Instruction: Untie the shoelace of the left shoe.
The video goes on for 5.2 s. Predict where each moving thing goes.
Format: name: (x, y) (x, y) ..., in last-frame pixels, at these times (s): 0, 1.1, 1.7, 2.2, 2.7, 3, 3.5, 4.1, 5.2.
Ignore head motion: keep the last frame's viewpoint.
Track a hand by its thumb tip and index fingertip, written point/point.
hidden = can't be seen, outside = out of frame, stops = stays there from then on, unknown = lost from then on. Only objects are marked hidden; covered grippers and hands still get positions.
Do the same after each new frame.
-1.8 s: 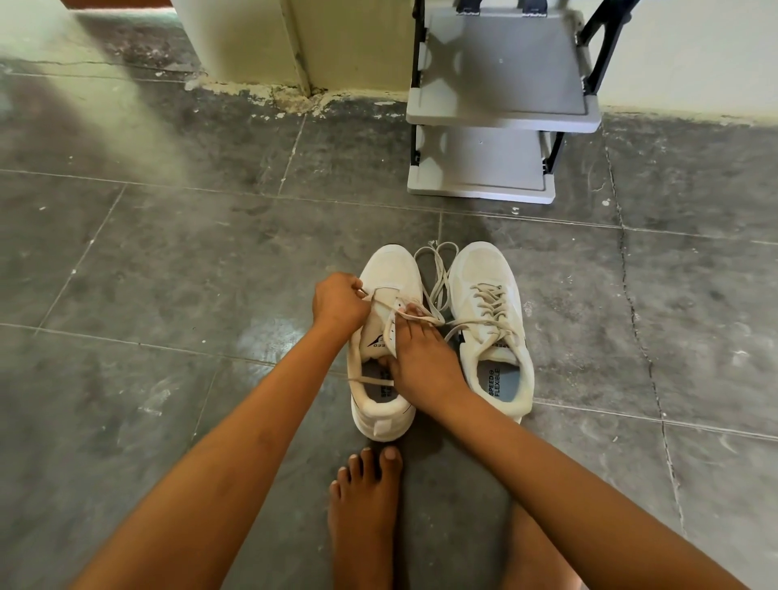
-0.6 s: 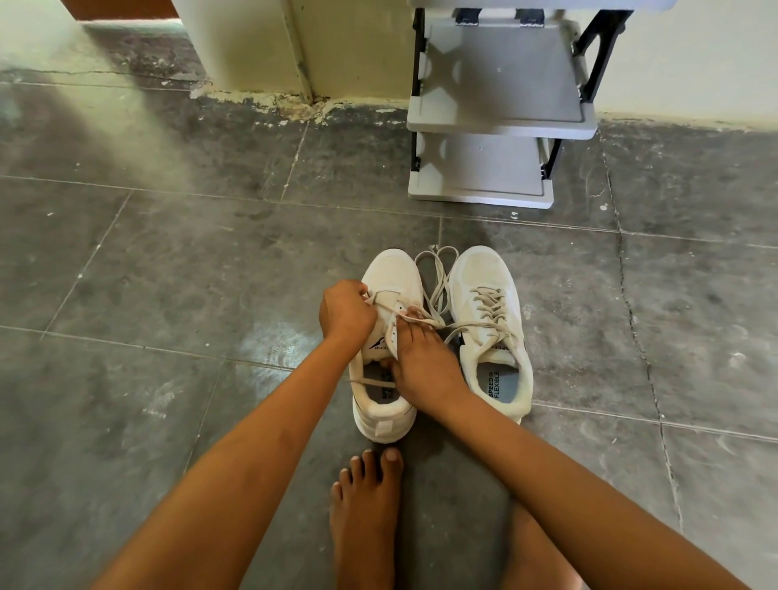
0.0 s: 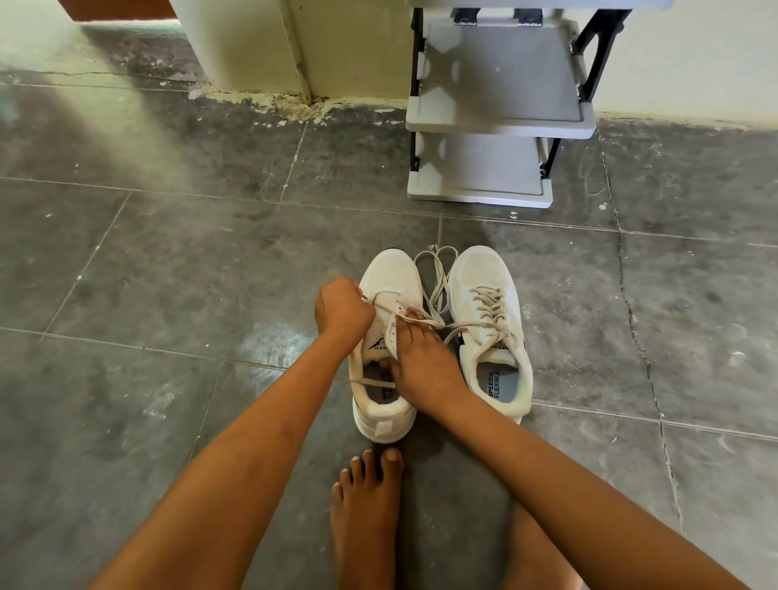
off-white shoelace: (427, 296) (426, 296) (427, 296) (426, 297) (430, 294) (425, 284) (414, 256) (421, 266) (417, 261)
left hand: (361, 306)/(363, 304) (357, 297)/(357, 301) (371, 289)/(373, 288) (374, 288)/(387, 285) (398, 298)/(402, 295) (357, 249)/(366, 247) (377, 322)/(364, 302) (364, 316)/(369, 314) (367, 321)/(372, 311)
right hand: (386, 353)/(399, 304) (387, 352)/(399, 302) (387, 352)/(399, 305) (387, 354)/(399, 305) (386, 353)/(399, 305) (386, 351)/(399, 305) (402, 300)/(403, 293) (431, 247)/(426, 254) (434, 254)/(424, 263)

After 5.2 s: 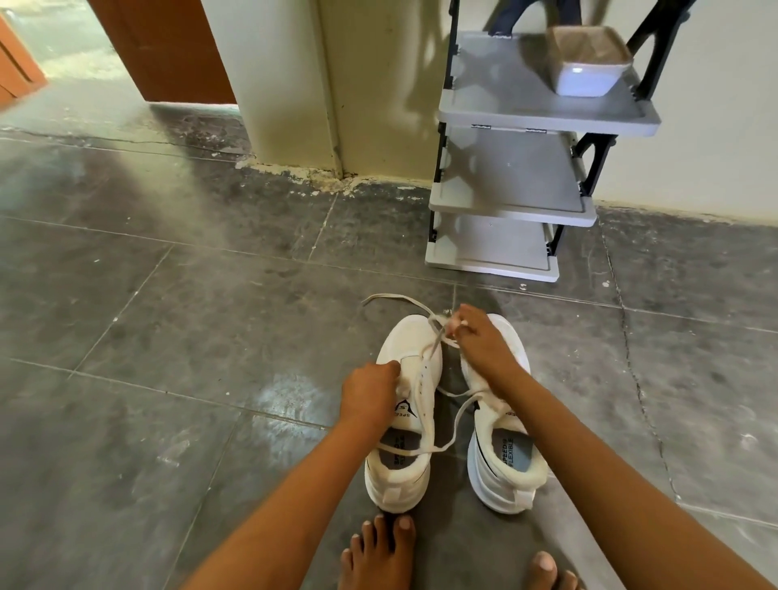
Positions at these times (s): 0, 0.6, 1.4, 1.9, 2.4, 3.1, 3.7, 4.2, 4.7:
off-white shoelace: (438, 326) (452, 339) (453, 298) (437, 362) (441, 353) (445, 325) (468, 322) (445, 358) (453, 326)
right hand: (453, 321)/(444, 329) (438, 347)/(452, 341) (452, 249)/(448, 266) (428, 371)/(442, 371) (434, 356)/(440, 353) (436, 323)/(440, 319) (465, 319)/(464, 314) (430, 359)/(437, 358) (446, 321)/(445, 319)

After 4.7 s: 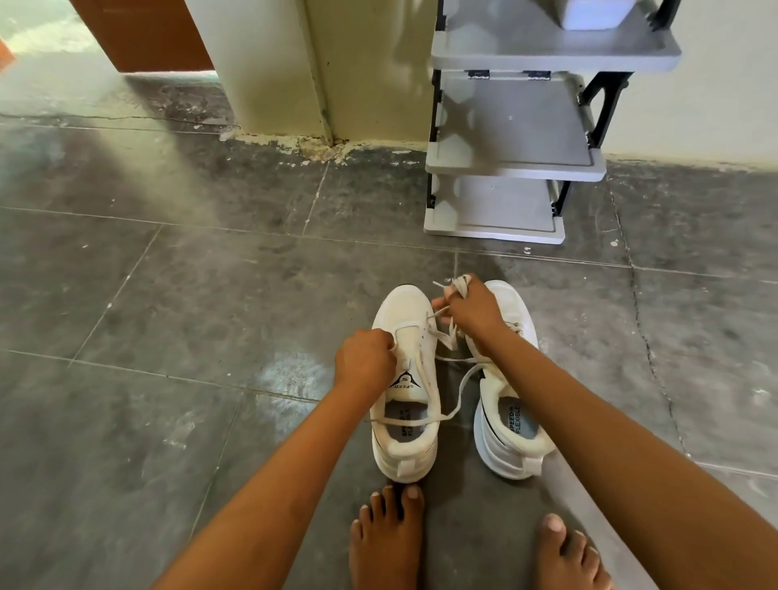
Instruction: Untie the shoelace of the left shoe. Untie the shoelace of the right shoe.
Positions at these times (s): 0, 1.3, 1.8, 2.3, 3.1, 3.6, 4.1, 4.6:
white sneaker: (406, 382) (426, 386) stops
off-white shoelace: (455, 296) (742, 373) (681, 380) (687, 389) stops
off-white shoelace: (478, 364) (478, 364) (478, 364) (506, 358) (507, 352) stops
left hand: (381, 348)/(385, 346) (579, 338)/(579, 339) (538, 323)/(539, 318) (489, 378)/(482, 367) (502, 369)/(482, 357) (495, 372)/(482, 359) (497, 383)/(486, 362) (502, 379)/(486, 363)
right hand: (447, 290)/(446, 289) (720, 345)/(725, 353) (663, 359)/(669, 340) (519, 396)/(531, 356) (527, 390)/(530, 366) (530, 395)/(531, 368) (517, 363)/(517, 365) (528, 362)/(527, 351)

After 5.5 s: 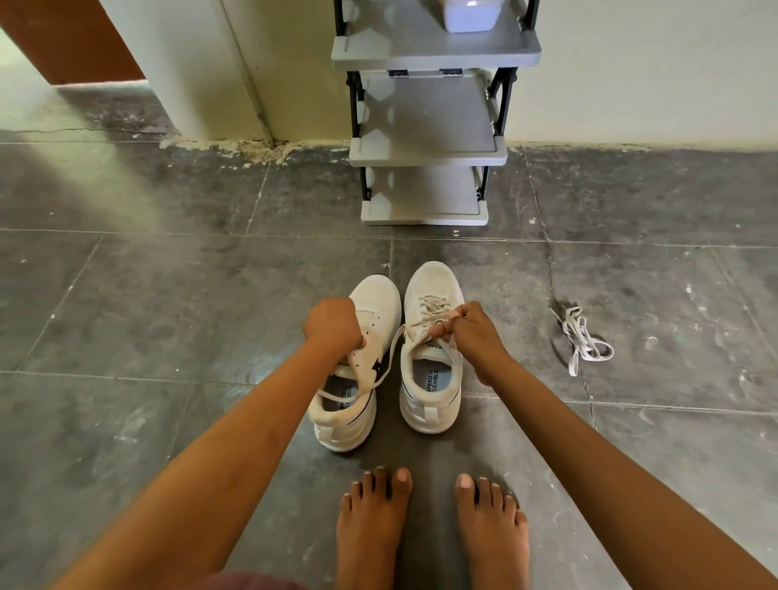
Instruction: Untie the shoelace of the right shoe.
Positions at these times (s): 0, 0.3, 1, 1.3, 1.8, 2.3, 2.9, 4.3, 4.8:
off-white shoelace: (425, 320) (427, 319) (433, 320) (433, 322) (434, 324) (435, 321) (433, 321) (438, 328) (444, 320)
left hand: (362, 337)/(343, 318) (362, 340)/(333, 343) (306, 318)/(301, 321) (376, 303)/(382, 303) (405, 338)/(398, 329) (415, 347)/(422, 329) (429, 349)/(431, 332) (428, 346)/(431, 335) (449, 308)/(449, 306)
right hand: (444, 326)/(448, 316) (453, 320)/(452, 318) (505, 286)/(513, 277) (466, 331)/(482, 313) (454, 355)/(455, 321) (447, 363)/(450, 328) (446, 360)/(447, 325) stops

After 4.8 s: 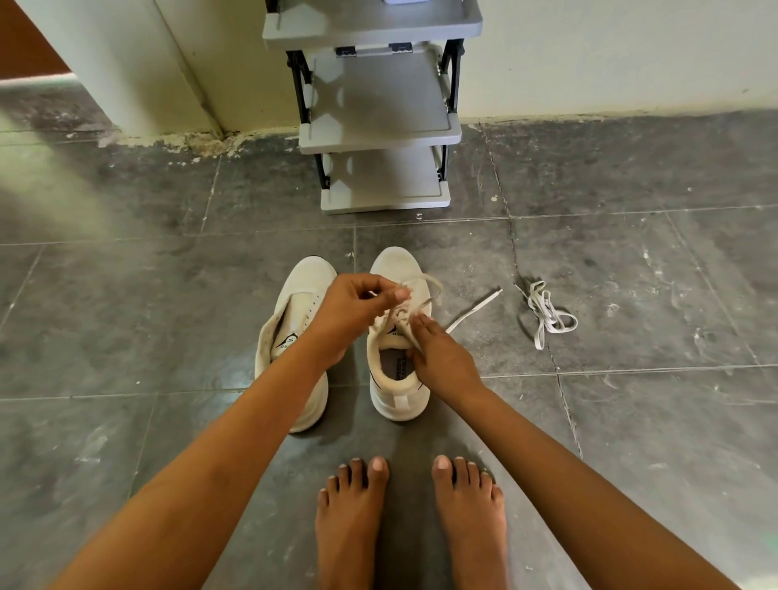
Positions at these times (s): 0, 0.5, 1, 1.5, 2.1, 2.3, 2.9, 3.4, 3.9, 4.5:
off-white shoelace: (406, 307) (403, 318) (403, 318) (403, 314) (398, 309) stops
left hand: (408, 295)/(408, 293) (399, 349)/(396, 345) (388, 344)/(395, 330) (415, 347)/(402, 353) (379, 329)/(368, 325) (367, 339)/(362, 336) (379, 332)/(370, 326) (386, 338)/(373, 326) (387, 337)/(377, 327) (383, 331)/(377, 330)
right hand: (411, 344)/(412, 309) (414, 341)/(409, 309) (414, 339)/(408, 308) (413, 345)/(414, 315) (412, 334)/(419, 304) (419, 335)/(424, 315) (378, 320)/(380, 321) (402, 335)/(408, 329) stops

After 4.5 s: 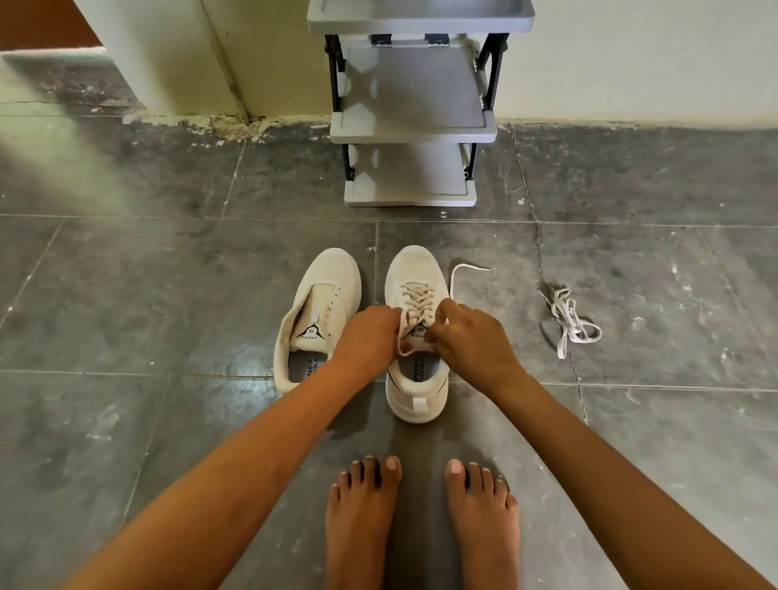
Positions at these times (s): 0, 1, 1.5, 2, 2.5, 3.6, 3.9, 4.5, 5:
off-white shoelace: (417, 308) (412, 291) (414, 306) (420, 308) stops
right hand: (427, 335)/(425, 325) (392, 299)/(394, 300) (425, 333)/(423, 329) (430, 341)/(449, 319) (436, 332)/(444, 312) (438, 334)/(445, 327) (443, 332)/(445, 323) (420, 285)/(421, 287) (443, 333)/(453, 295)

